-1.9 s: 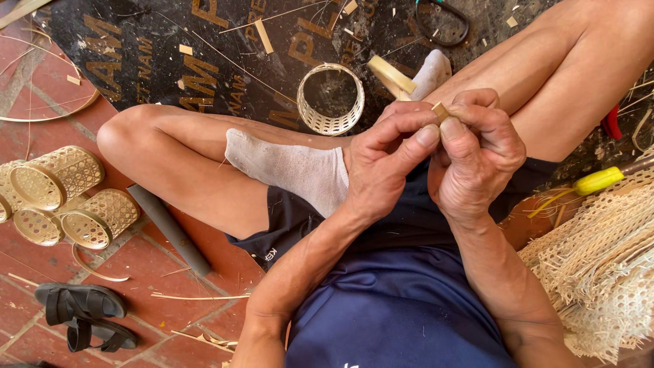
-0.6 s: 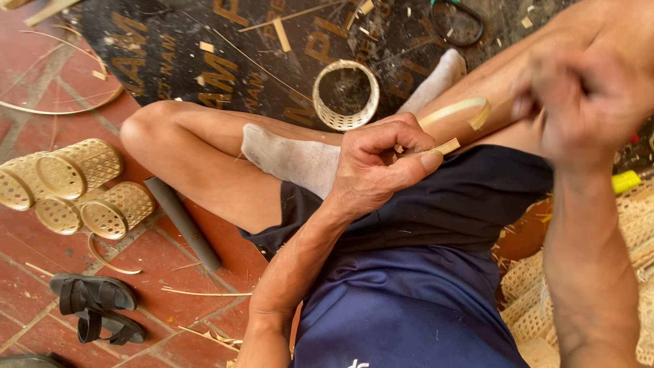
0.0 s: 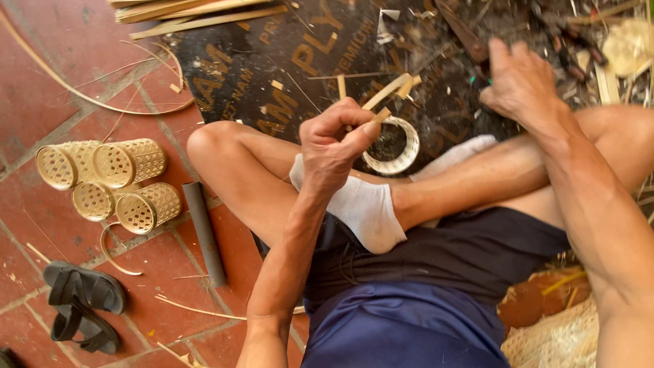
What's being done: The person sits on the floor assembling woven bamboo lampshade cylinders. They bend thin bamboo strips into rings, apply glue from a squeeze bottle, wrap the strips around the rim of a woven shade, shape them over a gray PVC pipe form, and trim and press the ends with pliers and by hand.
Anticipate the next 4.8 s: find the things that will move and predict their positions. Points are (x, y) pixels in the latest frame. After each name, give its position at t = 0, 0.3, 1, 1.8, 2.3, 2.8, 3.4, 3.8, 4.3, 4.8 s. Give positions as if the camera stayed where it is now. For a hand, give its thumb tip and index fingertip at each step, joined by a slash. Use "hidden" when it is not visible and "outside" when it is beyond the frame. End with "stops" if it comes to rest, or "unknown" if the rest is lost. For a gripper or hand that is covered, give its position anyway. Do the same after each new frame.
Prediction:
curved bamboo strip: (386, 92) (380, 51) (437, 50) (380, 75) (402, 129) (421, 157) (488, 107) (472, 103) (405, 90) (397, 93)
pale woven lampshade cylinder: (390, 145) (390, 145) (390, 145) (390, 145) (390, 145) (390, 145) (390, 145) (407, 125) (402, 112) (403, 113)
large iron scissors: (475, 51) (472, 77) (450, 119) (491, 60) (499, 102) stops
left hand: (375, 128)/(373, 128) (375, 96)/(374, 96) (435, 102)/(429, 102) (345, 95)/(353, 89) (381, 183)/(384, 173) (384, 235)/(399, 214) (379, 121)/(376, 116) (427, 107)/(435, 103) (401, 174)/(407, 149) (405, 161)/(409, 142)
right hand: (487, 90)/(496, 47) (457, 126)/(461, 100) (437, 161)/(435, 114) (495, 79)/(505, 51) (444, 170)/(431, 153) (446, 208)/(435, 199) (498, 179)/(503, 173) (483, 171)/(491, 166) (447, 143)/(433, 136) (438, 147)/(428, 140)

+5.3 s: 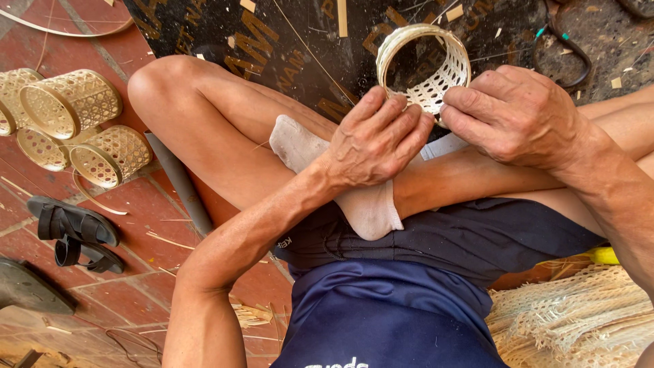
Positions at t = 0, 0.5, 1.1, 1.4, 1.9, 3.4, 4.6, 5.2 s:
curved bamboo strip: (421, 31) (416, 29) (414, 29) (413, 41) (420, 58) (405, 174) (398, 151) (406, 181)
pale woven lampshade cylinder: (424, 70) (418, 69) (415, 63) (414, 63) (418, 74) (402, 232) (383, 211) (399, 217)
left hand: (417, 134)/(425, 109) (414, 123)/(417, 99) (411, 122)/(418, 105) (411, 134)/(414, 114) (401, 150)/(414, 117) (359, 273)/(368, 269) (368, 253)/(381, 246) (378, 272)/(391, 255)
right hand: (462, 116)/(452, 108) (450, 121)/(440, 111) (455, 121)/(445, 110) (454, 125)/(445, 114) (461, 135)/(449, 120) (456, 275)/(428, 256) (436, 249)/(425, 235) (417, 273)/(413, 264)

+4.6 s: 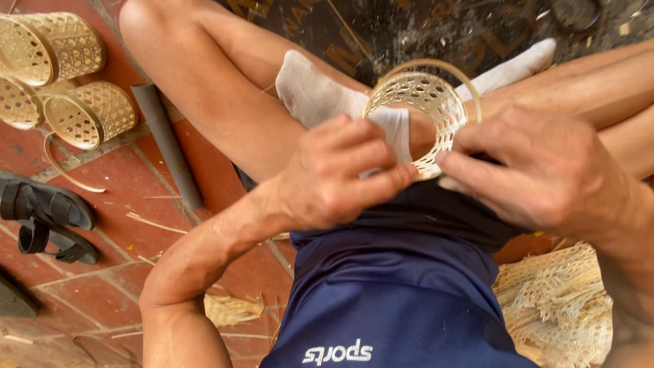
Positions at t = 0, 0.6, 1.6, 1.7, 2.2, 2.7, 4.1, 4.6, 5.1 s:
curved bamboo strip: (429, 62) (430, 109) (428, 122) (426, 121) (427, 120) (419, 126) (405, 133) (406, 130) (409, 136)
pale woven lampshade cylinder: (417, 121) (425, 143) (423, 148) (422, 147) (422, 148) (417, 148) (403, 147) stops
left hand: (391, 185)/(409, 170) (398, 213)/(415, 190) (387, 211)/(403, 193) (387, 210)/(401, 192) (386, 206)/(407, 189) (381, 200)/(400, 187) (389, 200)/(403, 176) (393, 199)/(402, 178) (395, 190)/(401, 177)
right hand: (465, 176)/(456, 156) (440, 211)/(439, 196) (450, 212)/(433, 188) (449, 213)/(431, 189) (451, 209)/(430, 186) (444, 203)/(436, 189) (430, 204)/(430, 191) (427, 199)/(427, 184) (427, 203)/(432, 189)

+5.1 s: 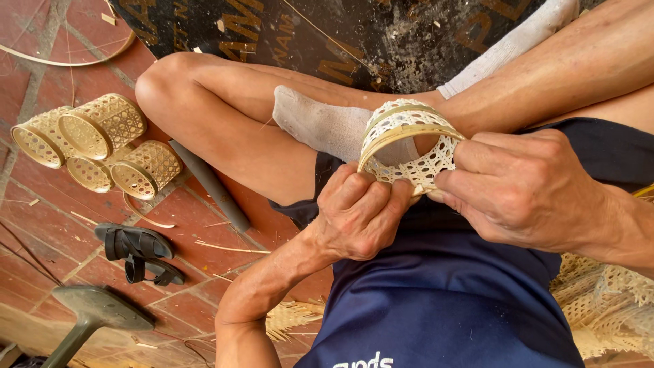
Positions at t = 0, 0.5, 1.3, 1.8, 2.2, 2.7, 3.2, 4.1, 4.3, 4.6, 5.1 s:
curved bamboo strip: (411, 130) (407, 128) (407, 108) (393, 48) (385, 85) outside outside outside outside outside (409, 27)
pale woven lampshade cylinder: (411, 145) (408, 148) (414, 131) (405, 101) (406, 141) (393, 4) (412, 30) outside (431, 9) (437, 12) (396, 34)
left hand: (407, 191)/(407, 178) (401, 204)/(409, 182) (407, 204)/(410, 193) (403, 156)/(410, 130) (390, 180)/(405, 159) (414, 82)/(417, 58) (380, 48)/(366, 9) (392, 7)/outside outside outside (382, 44)/(369, 31)
right hand: (447, 198)/(449, 183) (457, 200)/(455, 192) (442, 203)/(454, 186) (433, 140)/(426, 118) (425, 172)/(426, 155) outside (449, 19)/(459, 2) outside outside outside (435, 39)/(452, 7)

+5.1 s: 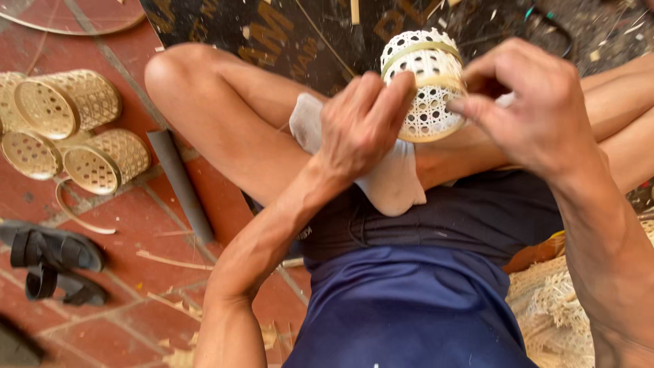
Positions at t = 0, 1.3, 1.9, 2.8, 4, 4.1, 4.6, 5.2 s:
curved bamboo strip: (434, 82) (416, 180) (411, 81) (430, 18) (436, 321) (436, 320) (440, 327) (430, 97)
pale woven lampshade cylinder: (423, 85) (398, 137) (417, 115) (417, 64) (433, 286) (433, 285) (438, 290) (439, 59)
left hand: (407, 90)/(404, 78) (400, 182)/(401, 173) (397, 91)/(400, 78) (387, 22)/(429, 2) (410, 258)/(430, 236) (408, 256)/(428, 236) (415, 256)/(431, 231) (416, 24)/(418, 24)
right hand: (452, 95)/(471, 76) (428, 188)/(433, 168) (430, 87)/(428, 80) (426, 21)/(426, 17) (447, 256)/(442, 234) (446, 257)/(444, 236) (445, 254)/(441, 233) (458, 20)/(475, 31)

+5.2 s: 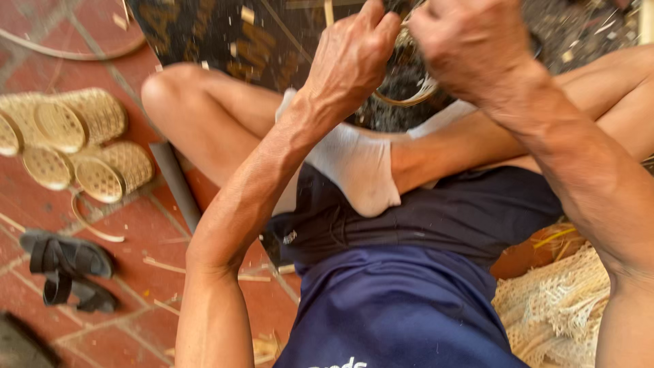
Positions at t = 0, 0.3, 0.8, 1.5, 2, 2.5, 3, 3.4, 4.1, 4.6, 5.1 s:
curved bamboo strip: (401, 102) (387, 84) (395, 126) (430, 113) (564, 101) (579, 127) (518, 183) (487, 150) (482, 143) (483, 144) (442, 162)
pale woven lampshade cylinder: (406, 66) (394, 48) (426, 51) stops
red-handled pruning shears: hidden outside outside outside outside outside (621, 179) outside (508, 239) (512, 244) (641, 177)
left hand: (382, 36)/(383, 36) (371, 20)/(367, 23) (380, 62)/(386, 45) (427, 115)/(442, 107) (495, 164)/(508, 155) (492, 217)/(505, 209) (522, 234)/(524, 207) (453, 196)/(466, 180) (466, 200)/(467, 193) (466, 203)/(467, 194) (400, 183)/(406, 179)
right hand: (418, 30)/(434, 39) (417, 6)/(429, 12) (443, 47)/(453, 43) (586, 145)/outside (620, 254)/(634, 213) (628, 225)/outside (543, 224)/(560, 165) (546, 237)/(555, 196) (472, 268)/(480, 210) (476, 261)/(480, 212) (611, 166)/(633, 149)

